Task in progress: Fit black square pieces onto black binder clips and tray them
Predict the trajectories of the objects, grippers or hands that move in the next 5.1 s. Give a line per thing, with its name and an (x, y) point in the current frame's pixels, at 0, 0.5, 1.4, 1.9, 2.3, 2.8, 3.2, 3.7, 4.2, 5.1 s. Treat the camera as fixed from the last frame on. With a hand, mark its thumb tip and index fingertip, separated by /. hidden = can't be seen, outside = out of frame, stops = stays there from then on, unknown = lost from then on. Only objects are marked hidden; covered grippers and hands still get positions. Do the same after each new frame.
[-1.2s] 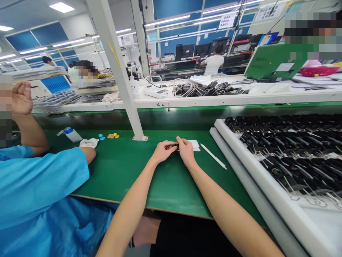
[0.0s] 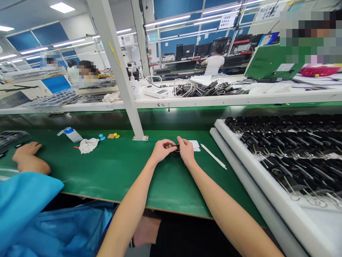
left hand: (178, 148)/(176, 146) (176, 145)/(175, 147) (173, 142)/(173, 145) (173, 141)/(173, 143) (174, 143)/(173, 146) (171, 139)/(170, 142) (176, 146)/(173, 148) (175, 144)/(171, 146) (175, 145)/(173, 146) (176, 147)/(176, 147)

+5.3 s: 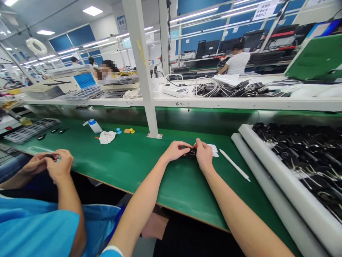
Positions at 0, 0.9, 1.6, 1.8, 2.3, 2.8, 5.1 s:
black binder clip: (193, 151) (191, 151) (197, 150) (207, 147) (211, 144) (202, 146) (187, 145)
black square piece: hidden hidden hidden hidden (196, 151) (196, 143) (192, 142)
left hand: (192, 150)/(193, 149) (190, 145)/(191, 146) (183, 140)/(183, 141) (194, 150)/(193, 144) (203, 158)/(200, 150) (197, 143)/(195, 140) (196, 143)/(192, 136)
right hand: (197, 138)/(195, 148) (197, 138)/(191, 148) (209, 136)/(202, 147) (226, 136)/(213, 144) (226, 135)/(213, 143) (215, 135)/(207, 146) unknown

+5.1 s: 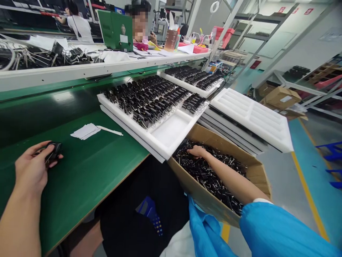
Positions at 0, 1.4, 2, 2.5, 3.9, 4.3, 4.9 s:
black binder clip: (51, 156) (58, 161) (57, 167) (166, 108) hidden hidden hidden
black square piece: (55, 148) (65, 158) (65, 164) (170, 111) hidden hidden hidden
black binder clip: hidden (73, 154) (73, 161) (175, 116) hidden hidden hidden
black square piece: hidden hidden hidden hidden (12, 211) (12, 215) (39, 185)
left hand: (60, 147)/(51, 141) (65, 157)/(67, 150) (65, 156)/(69, 150) (47, 144)/(58, 142) (31, 191)/(24, 182) (20, 209)/(14, 196) (51, 185)/(35, 185)

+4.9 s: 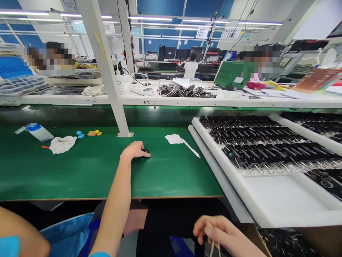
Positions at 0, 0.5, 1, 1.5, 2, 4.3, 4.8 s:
black square piece: (145, 151) (153, 146) (156, 140) (155, 139) (156, 139) (157, 143) (156, 143)
black binder clip: (212, 248) (168, 143) (166, 147) (163, 148) (165, 143) (153, 144) (153, 144)
left hand: (150, 156)/(143, 150) (158, 149)/(157, 143) (160, 138)/(156, 136) (157, 137)/(155, 136) (158, 137)/(156, 134) (160, 145)/(159, 141) (160, 145)/(159, 141)
right hand: (197, 215)/(192, 231) (170, 138)/(169, 141) (168, 141)/(171, 150) (167, 145)/(167, 150) (165, 146)/(167, 145) outside outside

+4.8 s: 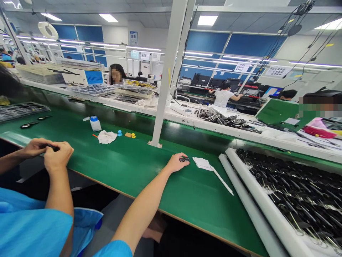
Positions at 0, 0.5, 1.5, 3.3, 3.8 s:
black square piece: (185, 159) (189, 161) (189, 156) outside outside
black binder clip: (182, 159) (185, 161) (184, 154) outside outside
black binder clip: hidden hidden (194, 163) outside outside
left hand: (189, 163)/(189, 159) (191, 166)/(191, 161) (192, 156)/(190, 152) unknown

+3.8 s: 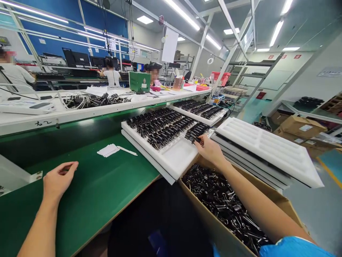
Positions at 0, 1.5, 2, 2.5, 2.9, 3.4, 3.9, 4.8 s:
black square piece: hidden (72, 173) (70, 175) (79, 174) (82, 170) (85, 165) (89, 166) (83, 160)
black binder clip: hidden hidden hidden (134, 234) (96, 160) (99, 158) (98, 161) (85, 166)
left hand: (77, 163)/(75, 165) (79, 177)/(77, 170) (83, 171)/(83, 168) (93, 168)/(93, 168) (90, 164)/(90, 164) (90, 164)/(89, 161) (95, 165)/(94, 162) (88, 159)/(82, 156)

